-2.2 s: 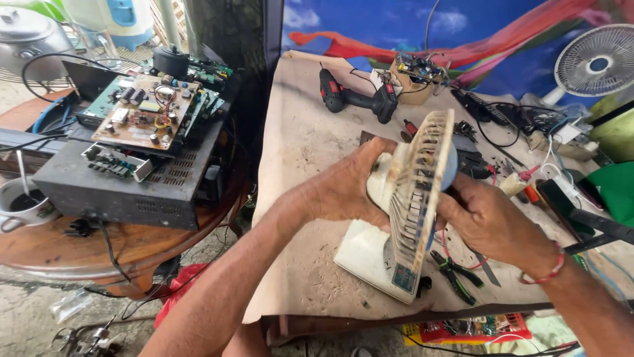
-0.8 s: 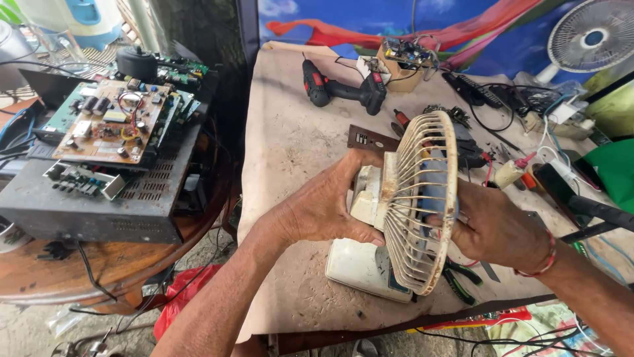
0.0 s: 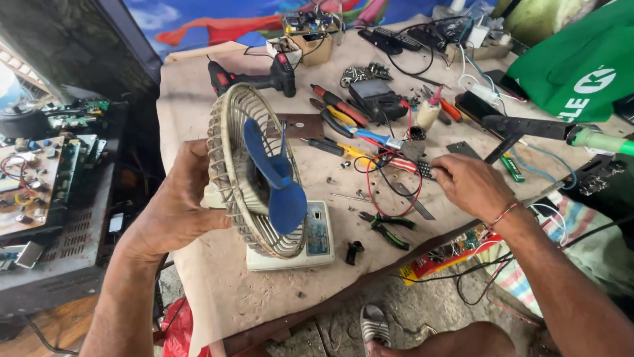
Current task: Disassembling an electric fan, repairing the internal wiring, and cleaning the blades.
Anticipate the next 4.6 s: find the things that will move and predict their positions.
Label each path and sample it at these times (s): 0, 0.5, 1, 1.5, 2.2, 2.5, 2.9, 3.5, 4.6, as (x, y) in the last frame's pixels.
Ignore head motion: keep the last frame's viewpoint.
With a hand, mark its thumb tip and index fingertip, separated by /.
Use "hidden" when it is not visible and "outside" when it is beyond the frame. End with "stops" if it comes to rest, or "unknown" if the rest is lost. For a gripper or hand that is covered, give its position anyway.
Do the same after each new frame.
orange-handled long-nose pliers: (448, 109) (448, 109) (448, 109) (447, 108) (447, 97) (468, 49) (396, 227) outside (264, 273)
left hand: (243, 221)/(230, 156) (226, 274)/(207, 246) (258, 281)/(246, 266) (233, 287)/(229, 268) (268, 288)/(235, 265) (269, 282)/(239, 246) outside unknown
right hand: (434, 175)/(432, 170) (485, 295)/(484, 280) (441, 135)/(450, 121) (442, 130)/(443, 124) (458, 99)/(451, 109) (482, 68)/(471, 81) (484, 282)/(465, 279) (463, 279)/(445, 279) (261, 226)/(198, 236)

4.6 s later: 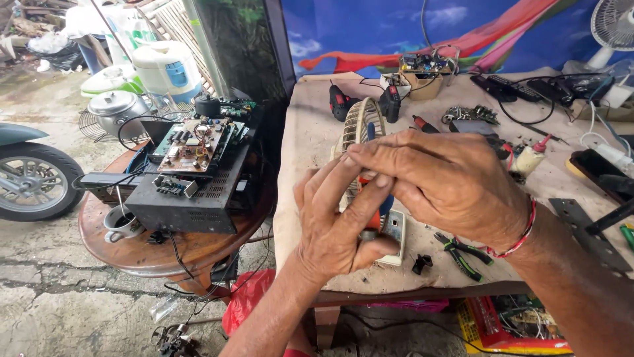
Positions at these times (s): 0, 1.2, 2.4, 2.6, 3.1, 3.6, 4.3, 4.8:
orange-handled long-nose pliers: (369, 203) (372, 196) (388, 165) (387, 165) (387, 162) (379, 162) (372, 173) (376, 175)
left hand: (392, 250)/(385, 182) (378, 233)/(359, 207) (376, 187)/(388, 181) (380, 185)/(386, 181) (370, 183)/(383, 182) (373, 188)/(384, 181) (368, 185)/(378, 180) (370, 185)/(381, 173)
right hand: (385, 160)/(360, 145) (381, 163)/(373, 166) (383, 184)/(377, 156) (379, 180)/(379, 158) (376, 181)/(379, 169) (377, 187)/(383, 169) (371, 189)/(374, 164) (368, 184)/(383, 172)

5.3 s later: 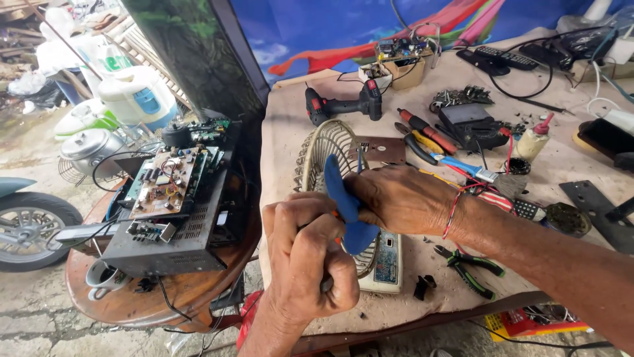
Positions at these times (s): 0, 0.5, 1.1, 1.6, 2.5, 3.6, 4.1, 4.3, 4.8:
orange-handled long-nose pliers: (335, 230) (332, 225) (335, 225) (332, 224) (332, 233) (326, 225) (328, 241) (321, 239) (303, 193)
left hand: (324, 246)/(339, 232) (323, 242)/(336, 226) (321, 243)/(336, 227) (319, 243)/(338, 226) (324, 242)/(338, 224) (330, 237)/(322, 209) (335, 248)/(329, 226) (327, 247)/(321, 230) (307, 200)/(308, 185)
right hand: (349, 214)/(357, 196) (352, 210)/(353, 193) (349, 214)/(360, 196) (352, 211)/(363, 195) (357, 215)/(355, 192) (346, 209)/(353, 179) (347, 208)/(347, 176) (338, 207)/(352, 192) (330, 184)/(347, 177)

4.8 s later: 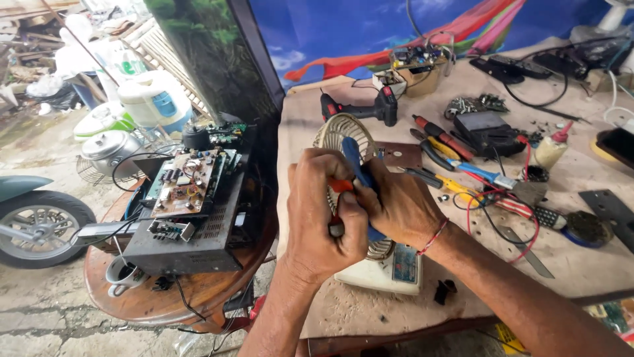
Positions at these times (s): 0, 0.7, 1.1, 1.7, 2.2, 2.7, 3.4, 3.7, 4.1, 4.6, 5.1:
cream desk fan with blue blades: (365, 203) (377, 196) (381, 203) (379, 205) (381, 206) (376, 207) (380, 210) (381, 216) (374, 247) stops
orange-handled long-nose pliers: (340, 193) (357, 180) (362, 186) (363, 183) (371, 186) (368, 203) (370, 201) (378, 212) (369, 210) (377, 203) (375, 208)
left hand: (343, 201)/(345, 186) (379, 174)/(365, 167) (368, 191)/(372, 174) (369, 191)/(370, 176) (377, 201)/(379, 178) (383, 198)/(375, 180) (381, 198)/(376, 181) (387, 206)/(382, 183) (380, 203)/(374, 184) (389, 191)/(380, 178) (388, 196)/(382, 183)
right hand: (354, 187)/(369, 182) (361, 186)/(372, 178) (372, 203)/(377, 194) (375, 204)/(380, 192) (383, 205)/(389, 200) (393, 203)/(394, 204) (393, 200)/(395, 202) (403, 203)/(405, 206) (425, 241)/(418, 196) unknown

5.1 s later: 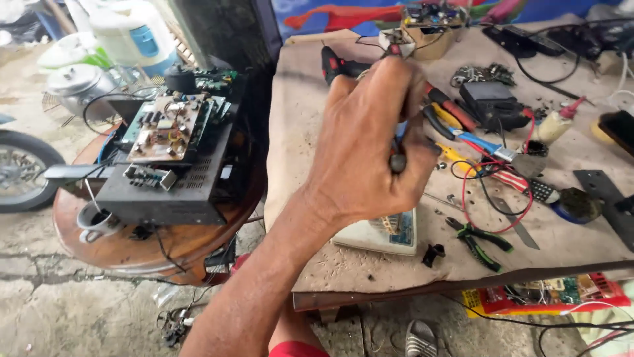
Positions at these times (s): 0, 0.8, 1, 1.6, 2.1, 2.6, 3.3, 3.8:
cream desk fan with blue blades: (381, 198) (385, 211) (387, 203) (396, 207) (395, 183) (395, 176) stops
orange-handled long-nose pliers: (397, 154) (415, 155) (392, 159) (416, 162) (405, 174) (426, 183) (409, 139) (394, 133)
left hand: (414, 140)/(410, 124) (440, 142)/(414, 105) (406, 149)/(413, 109) (417, 151)/(426, 97) (410, 179)/(424, 128) (475, 173)/(442, 156) (400, 126)/(413, 118) (415, 108)/(419, 102)

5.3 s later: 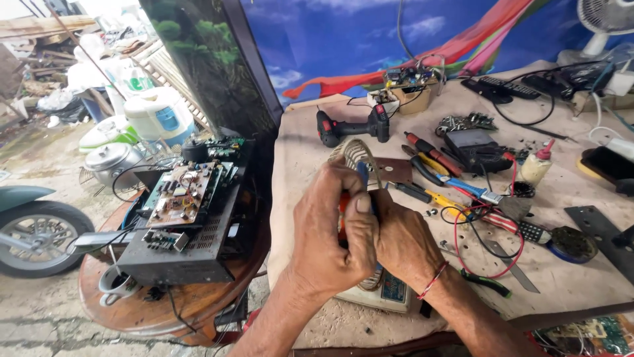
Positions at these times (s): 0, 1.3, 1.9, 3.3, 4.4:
cream desk fan with blue blades: (369, 223) (359, 223) (365, 235) (373, 245) (374, 229)
orange-handled long-nose pliers: (344, 208) (354, 203) (374, 216) stops
left hand: (357, 199)/(358, 203) (344, 215)/(349, 198) (369, 237)/(373, 213) (372, 225)/(381, 207) (369, 231)/(378, 207)
right hand: (359, 212)/(370, 202) (379, 215)/(383, 209) (391, 223)/(389, 218) (412, 249)/(410, 213) (390, 234)/(390, 220)

